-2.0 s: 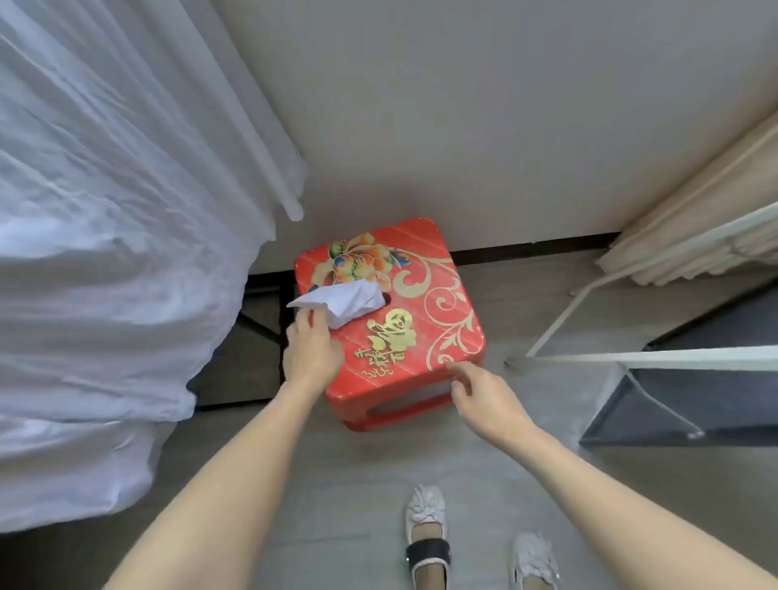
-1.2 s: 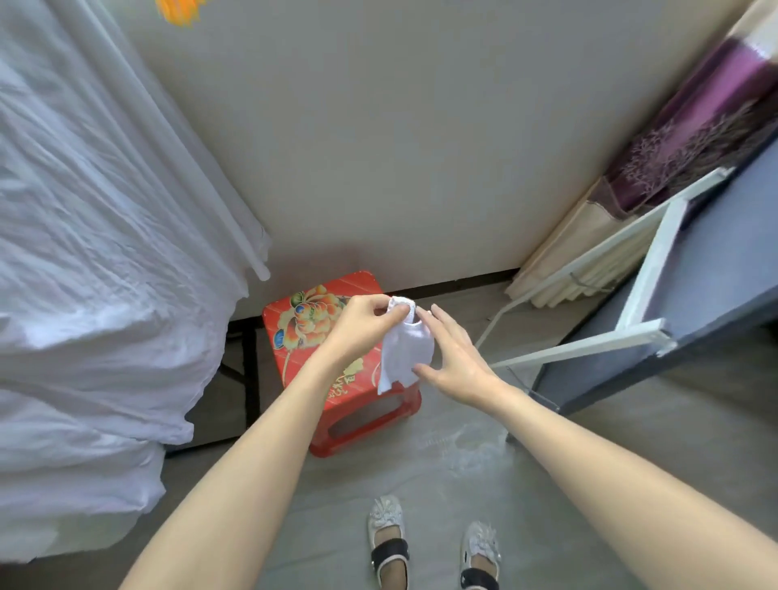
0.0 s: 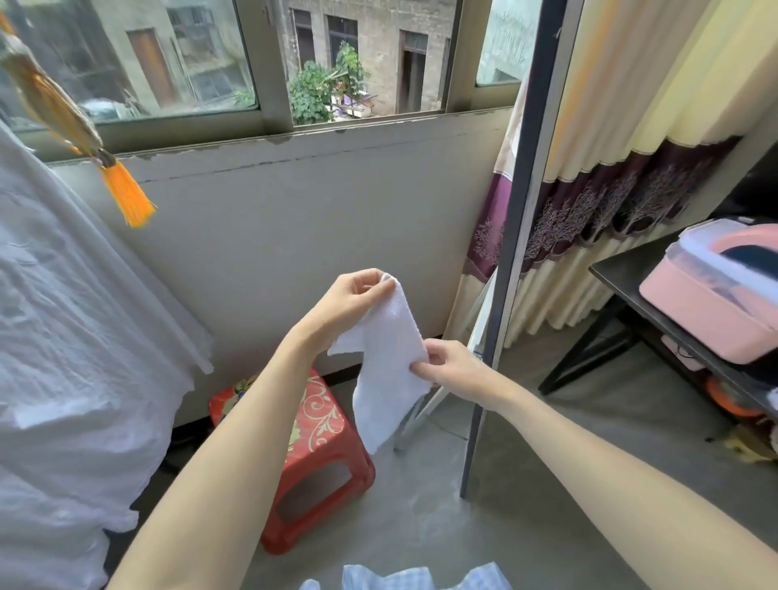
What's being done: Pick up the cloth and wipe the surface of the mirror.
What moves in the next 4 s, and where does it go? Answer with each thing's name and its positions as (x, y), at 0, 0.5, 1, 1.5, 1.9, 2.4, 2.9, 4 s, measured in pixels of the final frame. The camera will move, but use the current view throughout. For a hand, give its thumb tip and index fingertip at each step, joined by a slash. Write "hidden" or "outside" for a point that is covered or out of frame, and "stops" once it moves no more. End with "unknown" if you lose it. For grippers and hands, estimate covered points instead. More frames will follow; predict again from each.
white cloth: (387, 362) (446, 369) (466, 360) (535, 332) (576, 277) outside (590, 115) outside
left hand: (395, 280)/(397, 300) (411, 350)/(415, 319) (457, 336)/(448, 345) (484, 261)/(525, 302) (530, 201)/(535, 225) outside outside outside
right hand: (412, 366)/(402, 364) (455, 347)/(436, 355) (476, 340)/(460, 340) (542, 309)/(509, 303) (599, 261)/(589, 256) outside (603, 94)/(559, 85) outside

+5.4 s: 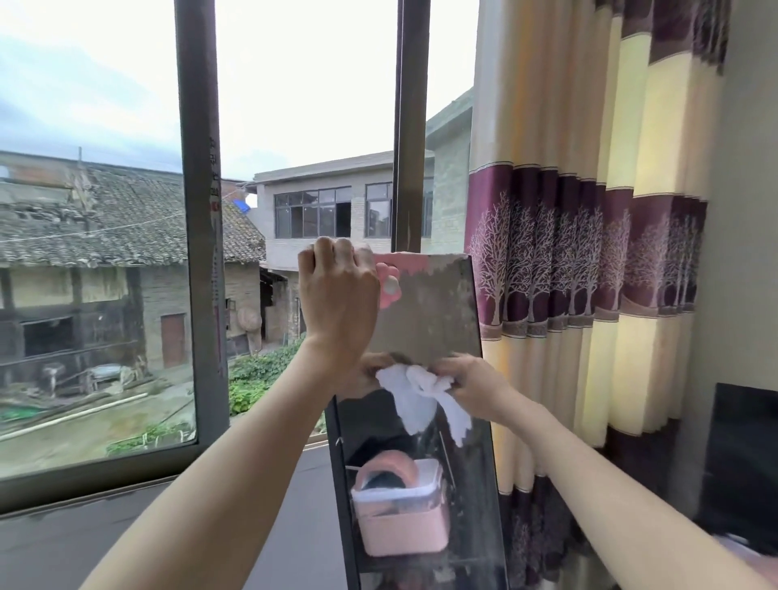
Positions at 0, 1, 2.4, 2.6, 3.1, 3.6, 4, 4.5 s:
white cloth: (440, 397) (463, 278) (427, 343) (451, 396) (478, 266) (495, 320) (481, 274) (487, 346)
left hand: (359, 265)/(346, 255) (406, 264)/(369, 263) (395, 266)/(371, 256) (389, 267)/(364, 261) (440, 264)/(402, 257) (415, 264)/(393, 261) (425, 263)/(398, 260) (417, 264)/(392, 258)
right hand: (453, 380)/(422, 386) (477, 269)/(472, 260) (441, 338)/(421, 327) (453, 378)/(444, 390) (504, 268)/(493, 256) (509, 313)/(500, 317) (496, 277)/(490, 267) (493, 341)/(493, 340)

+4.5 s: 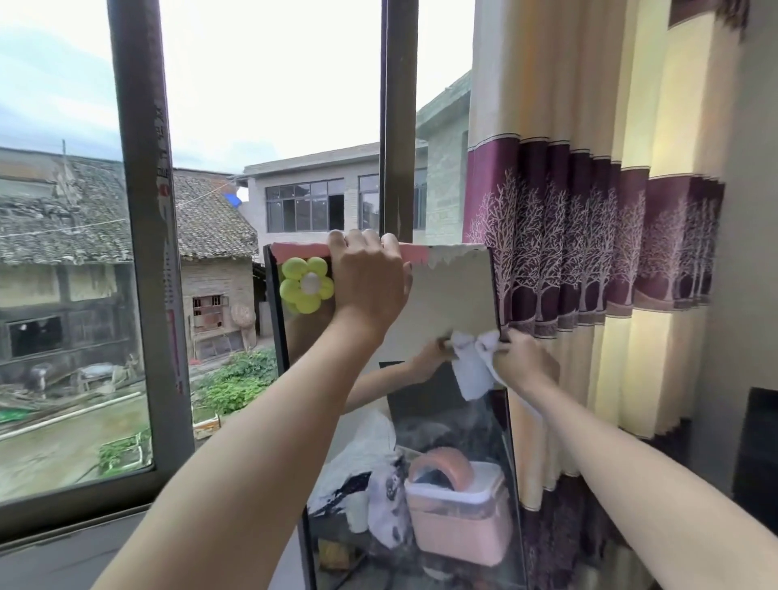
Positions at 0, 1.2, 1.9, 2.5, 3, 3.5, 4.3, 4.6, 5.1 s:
white cloth: (491, 353) (489, 523) (413, 408) (384, 351) (410, 435) (358, 584) outside (395, 442) outside
left hand: (406, 258)/(376, 251) (385, 269)/(360, 247) (352, 278)/(329, 238) (339, 333)/(323, 266) (294, 393)/(286, 327) (269, 407)/(249, 342) (296, 420)/(257, 374) (309, 372)/(286, 355) (281, 374)/(271, 372)
right hand: (498, 347)/(498, 346) (482, 485)/(461, 485) (434, 421)/(409, 402) (400, 350)/(393, 319) (418, 416)/(402, 403) (379, 573)/(353, 568) outside (409, 436)/(390, 412) (453, 557)/(454, 588)

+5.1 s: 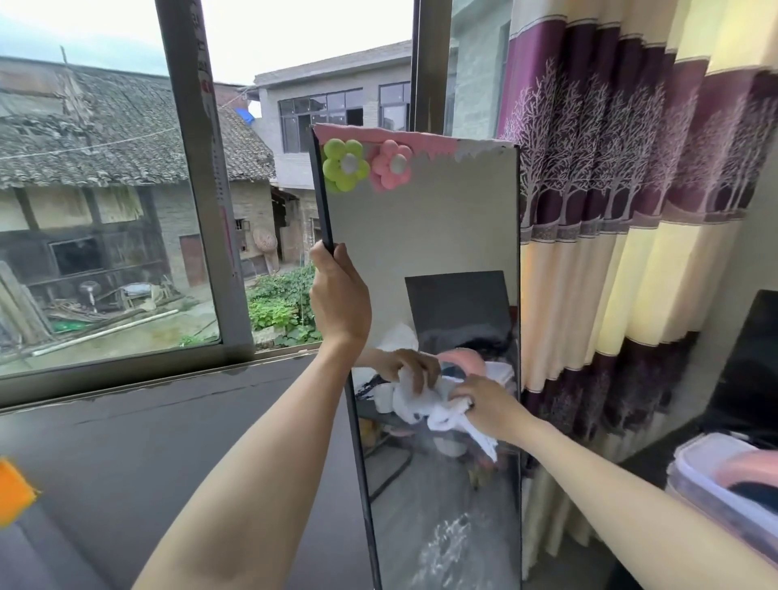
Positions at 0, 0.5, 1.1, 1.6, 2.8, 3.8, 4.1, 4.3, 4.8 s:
white cloth: (459, 422) (451, 320) (491, 242) (492, 306) (405, 375) (499, 262) (468, 312) (479, 448) (483, 421)
left hand: (333, 245)/(323, 247) (325, 247)/(321, 252) (336, 246)/(328, 252) (329, 247)/(323, 253) (316, 249)/(318, 258) (323, 263)/(319, 260) (321, 265)/(318, 266) (319, 265)/(317, 266) (336, 262)/(331, 260)
right hand: (466, 400)/(466, 417) (458, 327)/(443, 310) (507, 248)/(502, 232) (507, 298)/(504, 286) (415, 379)/(392, 374) (517, 259)/(509, 248) (483, 315)/(464, 302) (476, 417)/(465, 432) (466, 379)/(466, 377)

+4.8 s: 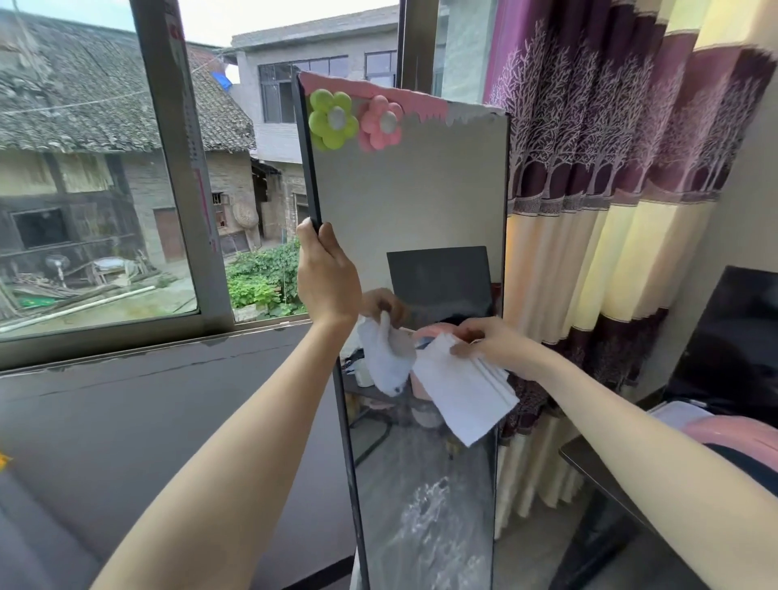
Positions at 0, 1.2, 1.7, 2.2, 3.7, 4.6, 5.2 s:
white cloth: (462, 387) (466, 374) (461, 338) (495, 282) (425, 269) (479, 341) (491, 230)
left hand: (317, 225)/(312, 223) (441, 345)/(440, 352) (419, 275)/(465, 304) (373, 256)/(371, 227) (322, 220)/(316, 217) (304, 218)/(298, 214) (357, 224)/(311, 186)
right hand: (447, 346)/(447, 345) (474, 322)/(466, 319) (460, 335)/(452, 326) (510, 270)/(508, 269) (444, 272)/(433, 251) (486, 319)/(486, 313) (505, 217)/(505, 203)

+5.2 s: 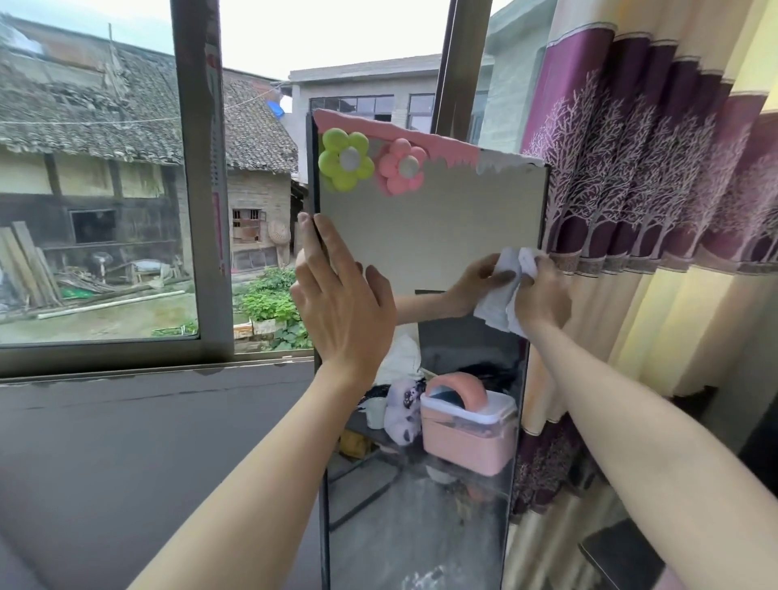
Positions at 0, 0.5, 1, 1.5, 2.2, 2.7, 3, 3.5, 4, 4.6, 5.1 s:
white cloth: (520, 287) (513, 385) (518, 404) (515, 301) (489, 315) (411, 440) (385, 389) (391, 437) (380, 576) outside (424, 564)
left hand: (366, 272)/(319, 227) (368, 280)/(325, 235) (359, 285)/(317, 237) (359, 286)/(317, 238) (358, 317)/(327, 255) (320, 349)/(304, 298) (329, 368)/(310, 320) (325, 387)/(297, 340) (315, 420)/(298, 374) (315, 429)/(298, 385) (327, 428)/(310, 383)
right hand: (537, 275)/(538, 259) (529, 372)/(536, 368) (531, 381)/(540, 378) (525, 306)/(521, 281) (504, 330)/(497, 300) (431, 430)/(408, 419) (402, 397)/(381, 375) (418, 449)/(402, 419) (405, 553)/(378, 544) (431, 580)/(412, 576) (450, 563)/(429, 550)

